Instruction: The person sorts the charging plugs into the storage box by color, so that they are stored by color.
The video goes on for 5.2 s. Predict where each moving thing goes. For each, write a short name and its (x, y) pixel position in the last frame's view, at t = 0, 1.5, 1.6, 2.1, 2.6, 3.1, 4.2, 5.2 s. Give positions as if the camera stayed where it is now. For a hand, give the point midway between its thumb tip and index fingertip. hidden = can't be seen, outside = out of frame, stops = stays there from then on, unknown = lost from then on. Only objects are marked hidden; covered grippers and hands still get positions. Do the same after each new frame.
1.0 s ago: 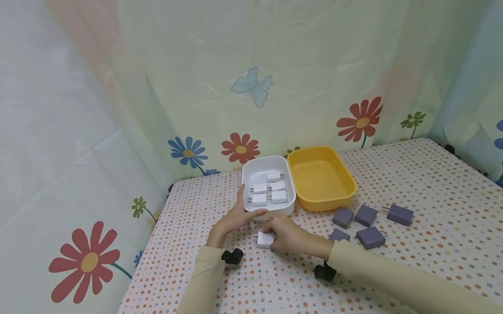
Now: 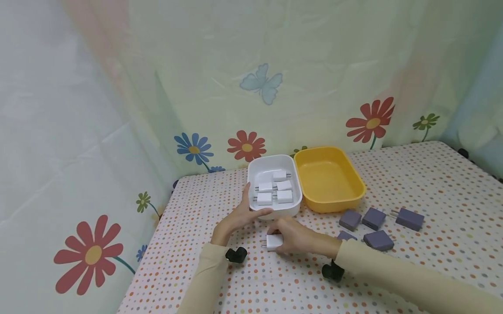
white charging plug: (274, 242) (261, 161) (261, 164) (261, 173) (262, 176) stops
right hand: (283, 245) (269, 163) (269, 165) (270, 174) (272, 174) (268, 166) (350, 250) (351, 249)

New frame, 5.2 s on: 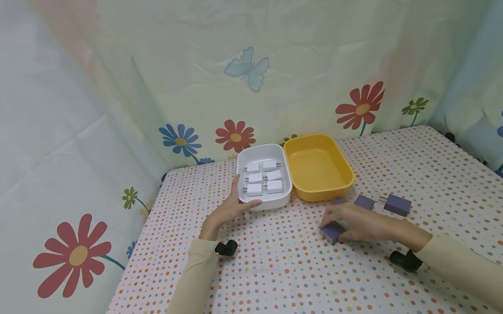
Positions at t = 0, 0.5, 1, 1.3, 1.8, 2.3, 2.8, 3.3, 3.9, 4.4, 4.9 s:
purple charging plug: (332, 231) (325, 178) (312, 181) stops
purple charging plug: (364, 229) (364, 229) (364, 229) (364, 229) (364, 229) (364, 229) (364, 229) (364, 229) (365, 229) (366, 227) (338, 172)
right hand: (339, 237) (332, 183) (320, 183) (317, 184) (317, 185) (318, 186) (319, 178) (363, 222) (371, 233) (370, 227) (346, 174)

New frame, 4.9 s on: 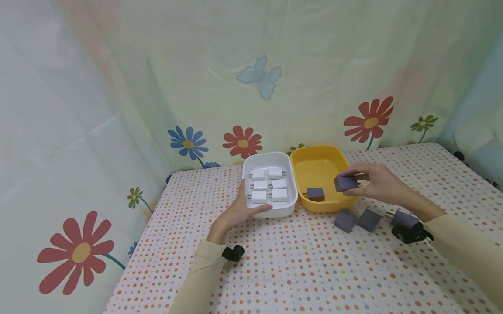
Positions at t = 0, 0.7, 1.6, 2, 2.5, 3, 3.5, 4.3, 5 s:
purple charging plug: (347, 183) (334, 190) stops
purple charging plug: (345, 221) (345, 221) (345, 221) (345, 221) (345, 221) (350, 227) (349, 227) (336, 179) (330, 177)
right hand: (353, 186) (342, 192) (342, 189) (354, 200) (354, 230) (356, 233) (354, 233) (342, 183) (339, 179)

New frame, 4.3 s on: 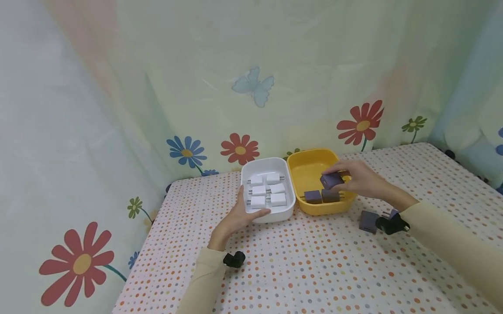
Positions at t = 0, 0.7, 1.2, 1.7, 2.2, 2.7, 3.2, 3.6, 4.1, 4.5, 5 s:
purple charging plug: (369, 222) (369, 222) (369, 222) (369, 222) (369, 222) (369, 222) (369, 222) (369, 230) (369, 231) (373, 235) (373, 234)
right hand: (338, 184) (336, 181) (334, 184) (336, 181) (363, 194) (374, 217) (369, 222) (371, 232) (370, 235) (376, 239) (378, 236)

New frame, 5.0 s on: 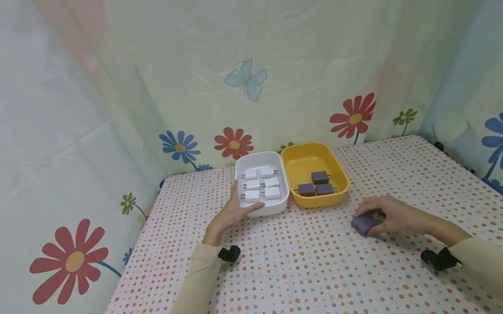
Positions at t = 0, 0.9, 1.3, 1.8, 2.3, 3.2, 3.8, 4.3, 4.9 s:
purple charging plug: (365, 224) (310, 170) (306, 175) (299, 179) stops
purple charging plug: (392, 210) (392, 210) (392, 210) (392, 210) (392, 211) (391, 212) (391, 210) (376, 188) (318, 155)
right hand: (370, 227) (318, 171) (313, 175) (307, 179) (312, 174) (396, 206) (401, 209) (381, 188) (327, 156)

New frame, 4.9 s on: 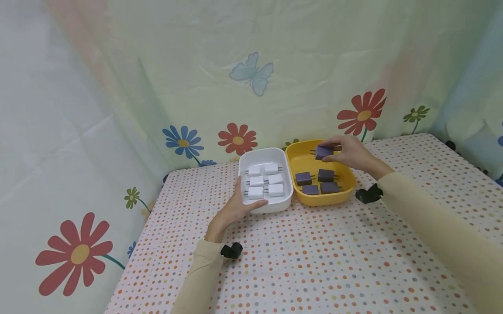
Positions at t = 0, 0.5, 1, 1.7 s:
purple charging plug: (324, 153) (317, 153) (308, 159) (310, 166)
right hand: (332, 154) (324, 153) (317, 160) (317, 160)

